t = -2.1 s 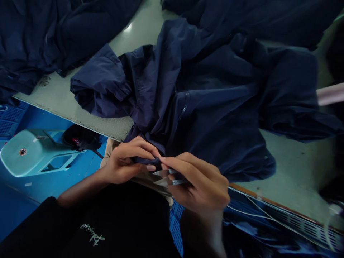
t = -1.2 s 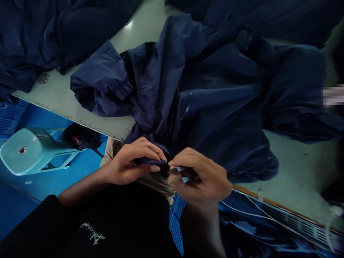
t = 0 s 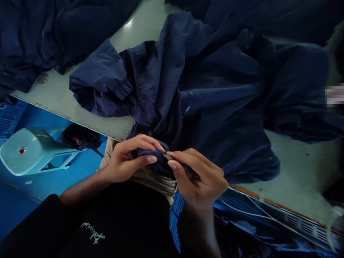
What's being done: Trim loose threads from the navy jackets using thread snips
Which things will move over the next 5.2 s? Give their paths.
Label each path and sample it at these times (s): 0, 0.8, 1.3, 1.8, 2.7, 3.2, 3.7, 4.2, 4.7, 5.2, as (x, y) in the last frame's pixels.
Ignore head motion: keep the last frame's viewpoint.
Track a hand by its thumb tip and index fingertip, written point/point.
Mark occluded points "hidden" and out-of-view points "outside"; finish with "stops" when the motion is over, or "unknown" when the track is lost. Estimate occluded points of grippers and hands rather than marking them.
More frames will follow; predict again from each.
right hand: (167, 160)/(168, 155) (166, 160)/(167, 155) (168, 158)/(168, 154) (166, 159)/(166, 154) (165, 159)/(165, 154) (171, 159)/(171, 154) (166, 161)/(168, 155) (166, 159)/(169, 151) (156, 158)/(164, 157) (159, 152)/(160, 156)

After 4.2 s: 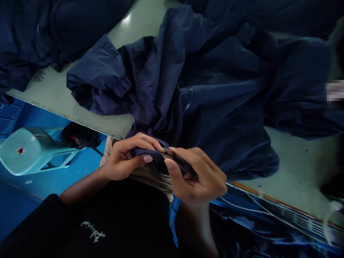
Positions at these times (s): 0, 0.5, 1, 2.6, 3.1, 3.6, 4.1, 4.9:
navy hooded jacket: (204, 100) (204, 100) (204, 101) (210, 103) (194, 108) (197, 111) (199, 110) (197, 104)
metal thread snips: (176, 159) (176, 161) (179, 158) (206, 149) (231, 138) (244, 139) (255, 129) (222, 122)
left hand: (152, 159)/(159, 154) (155, 162)/(162, 155) (150, 158)/(157, 153) (131, 191)/(128, 182) (132, 115)/(121, 87) (90, 96)/(84, 91) (114, 87)/(121, 86) (115, 114)/(116, 116)
right hand: (166, 157)/(169, 149) (155, 156)/(164, 155) (159, 150)/(160, 154) (194, 141)/(188, 132) (224, 134)/(229, 119) (234, 134)/(234, 123) (239, 120)/(233, 114) (212, 117)/(209, 114)

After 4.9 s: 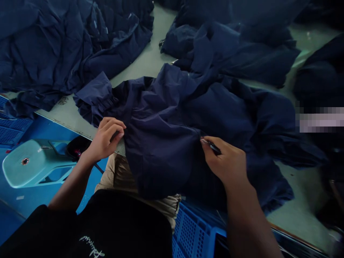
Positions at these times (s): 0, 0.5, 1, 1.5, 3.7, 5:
navy hooded jacket: (188, 130) (190, 131) (186, 131) (190, 134) (175, 131) (187, 145)
metal thread snips: (211, 145) (212, 146) (208, 148) (183, 176) (246, 74) (226, 105)
left hand: (122, 133)/(123, 135) (118, 142)/(117, 142) (133, 146)/(136, 144) (147, 121)/(144, 101) unknown
right hand: (203, 141)/(200, 138) (202, 141)/(200, 139) (197, 144)/(196, 141) (180, 173)/(185, 164) (231, 76)/(230, 86) (212, 99)/(202, 107)

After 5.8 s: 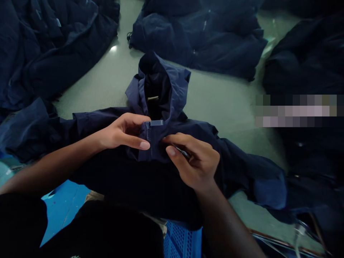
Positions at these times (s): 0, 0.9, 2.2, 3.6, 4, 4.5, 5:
metal thread snips: (183, 150) (177, 145) (167, 150) stops
left hand: (150, 148)/(151, 140) (154, 139)/(146, 140) (154, 153)/(152, 149) stops
right hand: (164, 148)/(162, 144) (160, 143)/(163, 151) (157, 152)/(158, 142) (158, 149)/(161, 144) (160, 147)/(162, 144) stops

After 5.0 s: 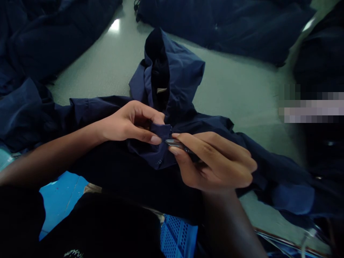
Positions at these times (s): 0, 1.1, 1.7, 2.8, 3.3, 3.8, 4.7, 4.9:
metal thread snips: (180, 145) (180, 143) (187, 141) (185, 140) (182, 140) (181, 141) (176, 143) (174, 142)
right hand: (171, 141)/(174, 137) (172, 139)/(174, 137) (177, 139)/(177, 129) (177, 139)/(179, 128) (175, 141)/(176, 129) (174, 141)/(176, 130) (172, 144)/(170, 135) (170, 144)/(170, 135)

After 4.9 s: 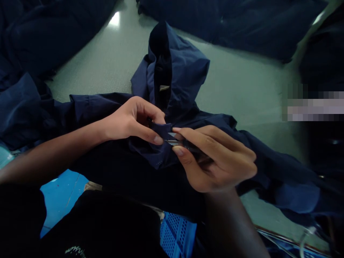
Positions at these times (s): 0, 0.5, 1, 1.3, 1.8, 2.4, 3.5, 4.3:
metal thread snips: (178, 140) (178, 141) (177, 141) (178, 142) (186, 141) (182, 141) (180, 143) (181, 144)

